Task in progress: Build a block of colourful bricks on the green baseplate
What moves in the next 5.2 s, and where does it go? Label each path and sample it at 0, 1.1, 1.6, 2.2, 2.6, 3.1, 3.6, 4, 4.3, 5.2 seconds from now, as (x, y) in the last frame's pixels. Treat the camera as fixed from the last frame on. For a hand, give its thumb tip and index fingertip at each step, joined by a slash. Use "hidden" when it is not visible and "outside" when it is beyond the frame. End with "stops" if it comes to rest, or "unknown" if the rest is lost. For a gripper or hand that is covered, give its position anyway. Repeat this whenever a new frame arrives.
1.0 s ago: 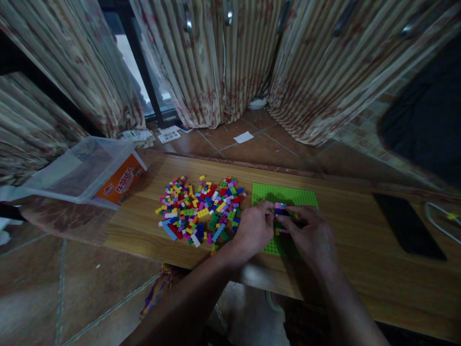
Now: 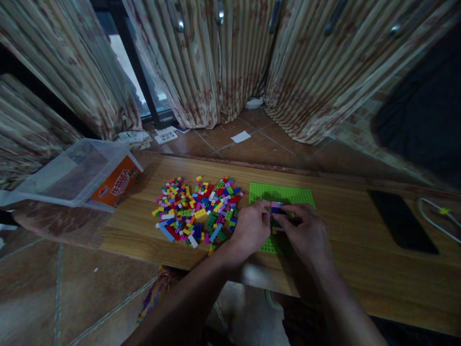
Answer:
small orange brick: hidden hidden hidden (192, 211) (257, 200) (279, 203) (295, 212) (276, 217) stops
left hand: (267, 214)/(275, 208) (262, 209)/(268, 199) (152, 167)/(151, 162) (156, 169)/(158, 167) (244, 196)/(246, 197) (286, 209)/(280, 209) (257, 208)/(259, 212) (268, 222)/(277, 218) stops
right hand: (277, 212)/(279, 210) (278, 213)/(278, 211) (209, 223)/(202, 221) (192, 213)/(190, 211) (255, 203)/(254, 199) (280, 205)/(277, 203) (294, 211)/(293, 210) (282, 219)/(277, 218) stops

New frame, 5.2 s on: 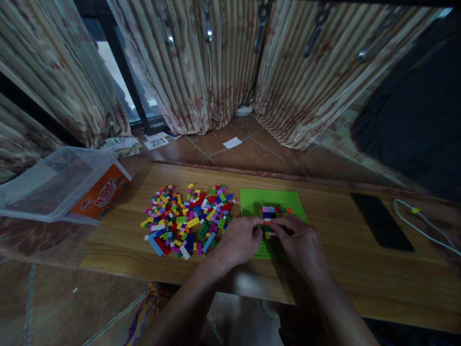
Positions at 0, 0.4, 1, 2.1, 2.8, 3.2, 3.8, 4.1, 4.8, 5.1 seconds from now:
small orange brick: (266, 221) (265, 222) hidden hidden hidden hidden hidden (227, 206) (235, 213) (219, 209)
small purple brick: hidden hidden hidden hidden hidden hidden (221, 203) (232, 206) (241, 212) (227, 228)
left hand: (261, 231)/(272, 226) (261, 230)/(271, 229) (257, 225)/(264, 216) (239, 205)/(246, 196) (189, 187)/(196, 175) (70, 190)/(75, 187) (215, 209)/(219, 206) (233, 211)/(233, 212) (239, 216)/(235, 217) (219, 214)/(219, 217)
right hand: (273, 223)/(269, 226) (273, 223)/(268, 227) (276, 223)/(272, 221) (239, 242)/(233, 242) unknown

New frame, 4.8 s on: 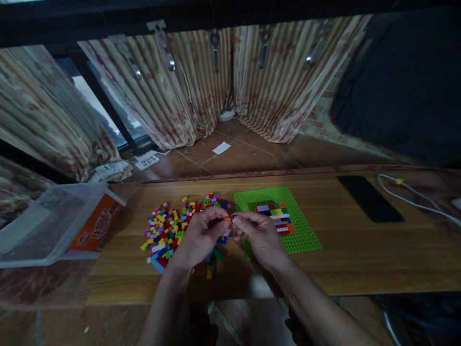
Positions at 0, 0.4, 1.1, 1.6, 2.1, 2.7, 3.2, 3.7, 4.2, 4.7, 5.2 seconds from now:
small orange brick: (228, 220) (213, 219) (215, 218) (226, 219) (227, 219) (228, 220) (230, 221) (233, 221) (242, 220) (242, 221) (253, 227)
small purple brick: (233, 218) (226, 235) (261, 219) (267, 222) (270, 220) (270, 219) hidden hidden hidden hidden hidden
left hand: (232, 223)/(229, 224) (214, 223)/(215, 226) (211, 223)/(218, 225) (222, 222)/(230, 223) (223, 223)/(231, 222) (225, 223)/(232, 223) (226, 222)/(234, 223) (231, 221)/(237, 222) (241, 222)/(245, 223) (240, 222)/(245, 223) (254, 230)/(255, 231)
right hand: (233, 218)/(230, 221) (229, 240)/(225, 243) (263, 223)/(260, 223) (273, 225)/(268, 223) (273, 221)/(269, 219) (273, 220)/(270, 219) (269, 214)/(276, 204) (269, 215)/(274, 204) (268, 214)/(272, 204) (275, 213)/(274, 204) (272, 214)/(275, 204)

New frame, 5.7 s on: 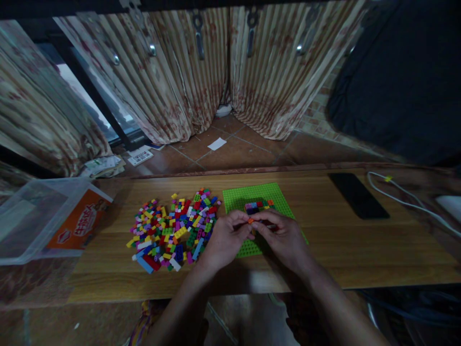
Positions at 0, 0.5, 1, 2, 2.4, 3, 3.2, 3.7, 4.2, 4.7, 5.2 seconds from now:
left hand: (255, 227)/(254, 226) (244, 224)/(248, 228) (246, 224)/(252, 233) (247, 224)/(252, 232) (246, 221)/(249, 234) (247, 221)/(250, 231) (246, 221)/(250, 231) (246, 222)/(251, 231) (244, 222)/(251, 229) (249, 225)/(257, 217) (215, 209)/(221, 197)
right hand: (253, 223)/(249, 222) (258, 223)/(254, 225) (262, 219)/(258, 219) (257, 222)/(258, 222) (256, 220)/(256, 223) (257, 220)/(254, 225) (259, 220)/(257, 223) (258, 221)/(256, 227) (275, 208)/(271, 209) (273, 211)/(277, 204) (244, 224)/(242, 218)

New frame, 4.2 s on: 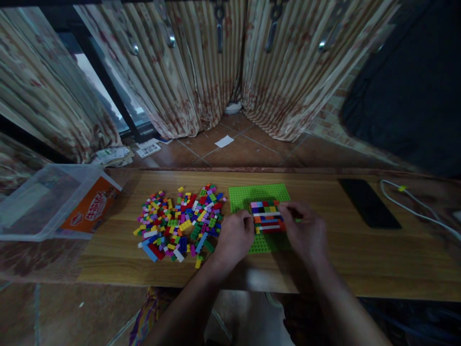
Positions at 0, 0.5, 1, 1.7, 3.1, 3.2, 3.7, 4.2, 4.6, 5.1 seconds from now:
small dark blue brick: hidden hidden hidden (213, 235) hidden hidden (266, 217) stops
left hand: (249, 220)/(255, 227) (253, 224)/(261, 216) (221, 205)/(227, 194) (173, 190)/(176, 185) (192, 190)/(194, 185) (196, 191)/(198, 186) (248, 217)/(255, 214) (256, 226)/(260, 217) stops
right hand: (281, 208)/(277, 210) (279, 212)/(283, 205) (249, 222)/(247, 216) (213, 236)/(210, 231) (230, 247)/(225, 254) (232, 243)/(228, 248) (272, 216)/(270, 217) stops

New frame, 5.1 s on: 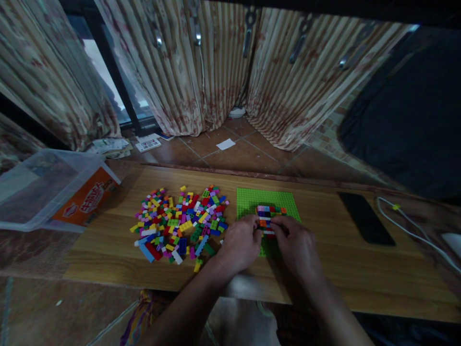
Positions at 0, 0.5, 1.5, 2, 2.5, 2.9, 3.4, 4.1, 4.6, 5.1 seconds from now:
left hand: (258, 232)/(263, 223) (258, 232)/(263, 223) (259, 232)/(263, 224) (255, 228)/(265, 217) (208, 194)/(213, 186) (123, 186)/(125, 179) (95, 190)/(99, 184) (94, 190)/(98, 185) (98, 189)/(103, 184) (116, 187)/(125, 186)
right hand: (274, 223)/(269, 223) (277, 222)/(273, 221) (270, 216)/(284, 207) (283, 215)/(284, 208) (238, 232)/(236, 225) (186, 264)/(183, 254) (181, 256)/(174, 252) (178, 229)/(174, 229) (185, 226)/(180, 226) (185, 221)/(183, 225)

